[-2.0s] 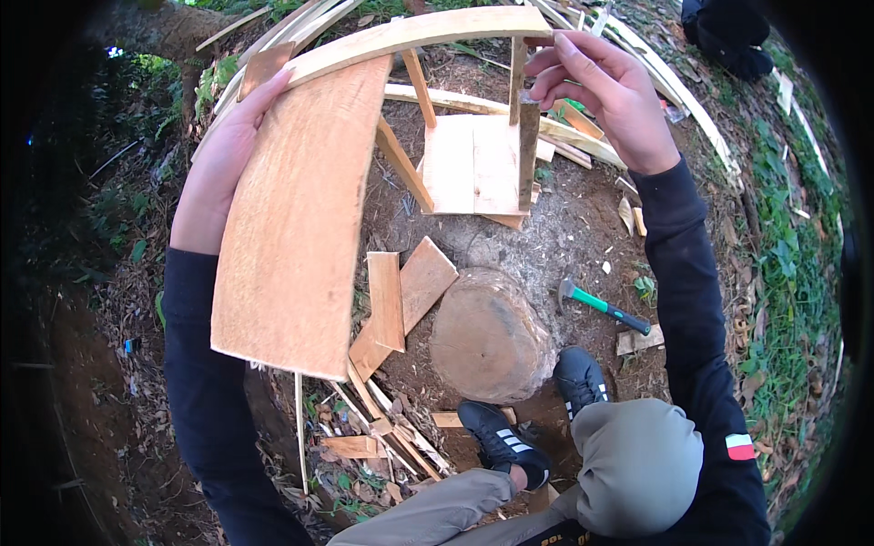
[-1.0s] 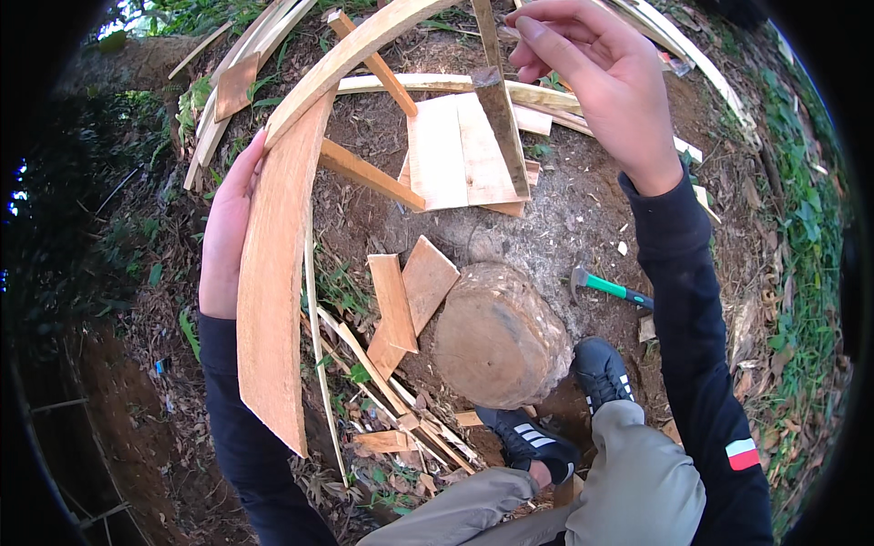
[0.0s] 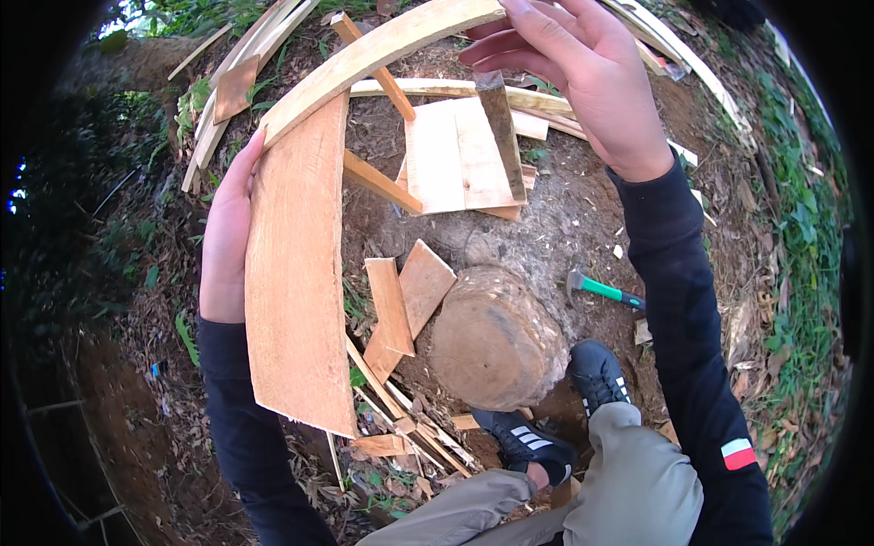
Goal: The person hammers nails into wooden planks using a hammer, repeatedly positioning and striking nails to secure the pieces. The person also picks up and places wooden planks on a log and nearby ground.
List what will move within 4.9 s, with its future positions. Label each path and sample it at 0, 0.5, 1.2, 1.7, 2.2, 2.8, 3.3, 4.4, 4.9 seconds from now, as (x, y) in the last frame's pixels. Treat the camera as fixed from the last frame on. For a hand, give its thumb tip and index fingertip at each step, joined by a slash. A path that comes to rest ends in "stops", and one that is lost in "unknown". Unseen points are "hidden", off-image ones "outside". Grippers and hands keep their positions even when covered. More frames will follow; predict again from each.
L-shaped piece of joined wooden planks: (303, 218) (336, 226) (342, 224) (345, 221) (351, 225) (351, 224) (337, 244) (461, 347) (477, 344)
left hand: (262, 134)/(295, 128) (276, 149)/(310, 150) (289, 139)/(321, 142) (294, 132)/(325, 136) (292, 136)/(323, 143) (291, 138)/(317, 140) (242, 162)/(283, 156) (497, 401)/(488, 374) (495, 387)/(463, 316)
right hand: outside (501, 62)/(495, 51) (519, 52)/(494, 44) (523, 35)/(502, 35) (516, 59)/(505, 55) (506, 58)/(497, 55) (521, 49)/(506, 36) (517, 348)/(517, 331) (526, 345)/(529, 325)

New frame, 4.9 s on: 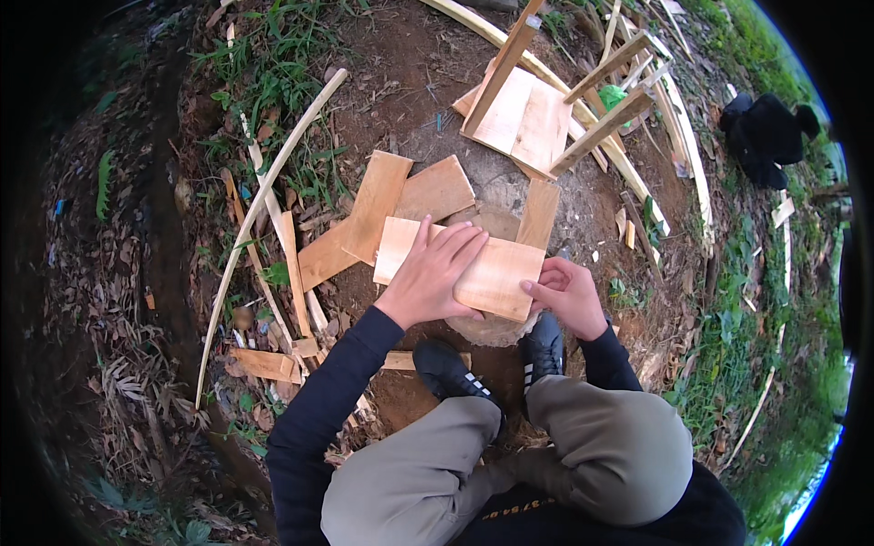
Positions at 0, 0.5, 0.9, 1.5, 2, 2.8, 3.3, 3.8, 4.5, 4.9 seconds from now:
green-handled claw hammer: (579, 279) (579, 279) (579, 279) (579, 279) (579, 279) (575, 283) (586, 291) (612, 250) (593, 211) (597, 207)
metal nails: hidden hidden hidden hidden hidden outside (515, 35) (503, 146) (491, 210) (519, 189)
left hand: (474, 317)/(486, 233) (474, 329)/(478, 244) (470, 312)/(471, 237) (423, 98)/(413, 104) (421, 96)/(407, 95) outside (517, 25)/(518, 2) (503, 125)/(509, 135) (488, 192)/(485, 209) (515, 182)/(514, 185)
right hand: (526, 285)/(527, 272) (524, 293)/(525, 276) (521, 297)/(527, 280) (532, 293)/(562, 290) (612, 274)/(623, 282) (564, 294)/(572, 279) (579, 301)/(587, 297) (579, 250)/(596, 271) (546, 222)/(578, 234) (551, 219)/(584, 228)

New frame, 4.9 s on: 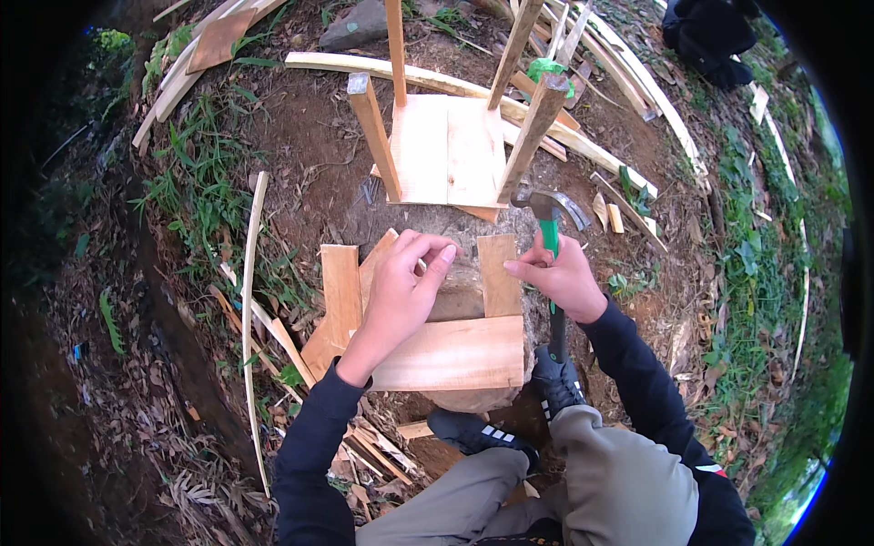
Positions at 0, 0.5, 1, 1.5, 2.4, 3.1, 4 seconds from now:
L-shaped piece of joined wooden planks: (456, 349) (455, 351) (454, 350) (456, 352) (495, 380) (571, 330) (504, 271)
green-handled claw hammer: (550, 243) (541, 253) (543, 275) (545, 275) (584, 257) (737, 164) (689, 69)
metal nails: (457, 255) (451, 253) (446, 240) (563, 59) (562, 71) (565, 76) (529, 82)
left hand: (448, 252)/(452, 251) (448, 235)/(454, 239) (440, 222)/(448, 225) (579, 31)/(565, 28) (578, 54)/(568, 41) (575, 59)/(569, 48) (573, 67)/(576, 45)
right hand: (508, 267)/(548, 262) (502, 276)/(541, 274) (503, 296)/(541, 296) (506, 295)/(542, 293) (535, 277)/(576, 282) (669, 163)/(713, 196) (648, 67)/(668, 99)

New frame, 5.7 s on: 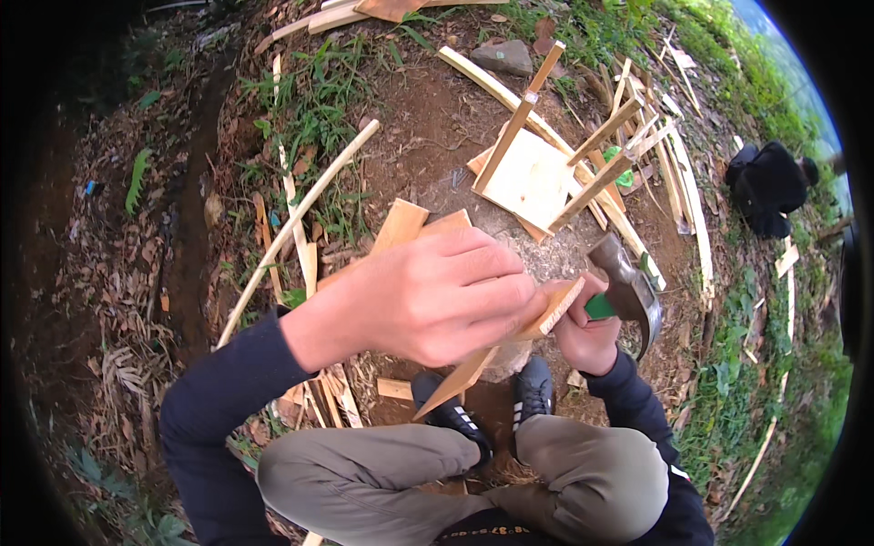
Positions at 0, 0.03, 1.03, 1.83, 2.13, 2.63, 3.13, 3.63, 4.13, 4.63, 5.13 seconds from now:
L-shaped piece of joined wooden planks: (485, 355) (477, 376) (611, 391) (489, 360) (496, 371) (468, 350) (467, 343) stops
green-handled claw hammer: (604, 304) (603, 317) (661, 344) (580, 277) (587, 266) (539, 272) (526, 287) (559, 302) (551, 308) (554, 306) (553, 301)
metal nails: hidden hidden hidden (416, 369) hidden hidden hidden hidden (485, 256) (505, 260) (483, 257)
left hand: (493, 310)/(532, 287) (493, 326)/(534, 303) (539, 362)/(527, 354) (435, 367)/(430, 374) (457, 372)/(431, 373) (478, 314)/(456, 304) (479, 311)/(459, 305) (458, 248)/(461, 265) (491, 260)/(492, 245) (501, 263)/(509, 248) (491, 264)/(495, 244)
right hand: (539, 305)/(573, 317) (536, 315)/(569, 326) (547, 360)/(554, 357) (539, 271)/(564, 294) (548, 259)/(572, 282) (510, 280)/(537, 287) (504, 289)/(527, 293) (529, 299)/(554, 316) (529, 302)/(542, 314) (538, 303)/(542, 295) (543, 296)/(550, 286)

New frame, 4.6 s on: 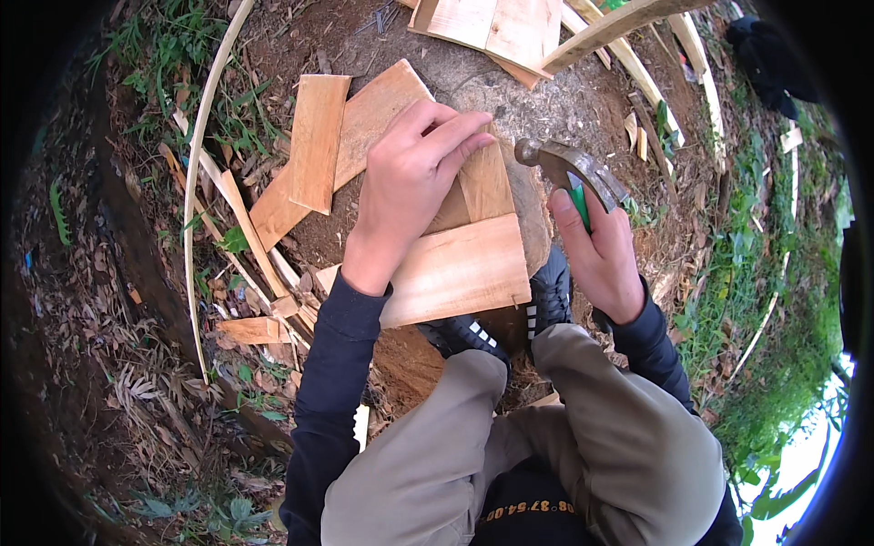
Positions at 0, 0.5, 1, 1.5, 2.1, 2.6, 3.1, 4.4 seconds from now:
green-handled claw hammer: (580, 205) (578, 197) (633, 205) (574, 185) (564, 174) (546, 175) (580, 161) (571, 160)
metal nails: (489, 135) (449, 135) (472, 131) (477, 131) (482, 134) (478, 138) (470, 132) (469, 139)
left hand: (481, 140)/(492, 115) (464, 143)/(465, 110) (472, 137)/(469, 124) (478, 134)/(471, 124) (479, 139)/(472, 131) (483, 141)/(474, 132) (464, 137)/(463, 124) (466, 146)/(462, 135)
right hand: (555, 201)/(557, 183) (563, 191)/(569, 170) (630, 236)/(616, 242) (584, 251)/(595, 256) (575, 237)/(586, 242) (568, 235)/(586, 241) (580, 222)/(591, 232) (560, 221)/(582, 233)

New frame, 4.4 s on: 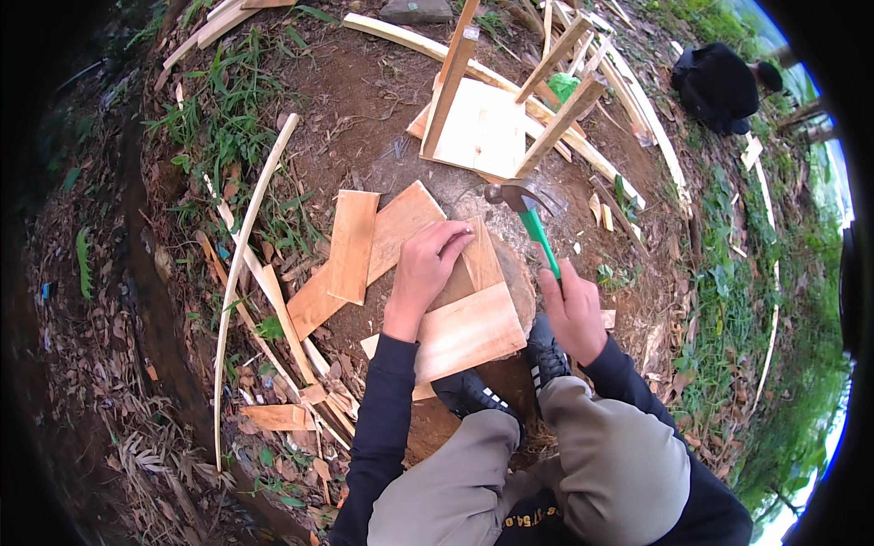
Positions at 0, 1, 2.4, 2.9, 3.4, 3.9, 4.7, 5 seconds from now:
green-handled claw hammer: (538, 235) (510, 226) (515, 236) (530, 254) (527, 252) (500, 218) (573, 242) (593, 264)
left hand: (468, 239)/(465, 231) (460, 229)/(455, 223) (469, 238)/(466, 228) (471, 239)/(464, 234) (470, 239)/(464, 234) (467, 238)/(463, 231) (321, 270)/(329, 262) (296, 342)/(309, 345)
right hand: (537, 278)/(555, 285) (491, 282)/(520, 274) (534, 270)/(545, 276) (544, 281)/(564, 285) (543, 279)/(562, 284) (490, 280)/(516, 269) (564, 268)/(568, 280) (594, 274)/(604, 277)

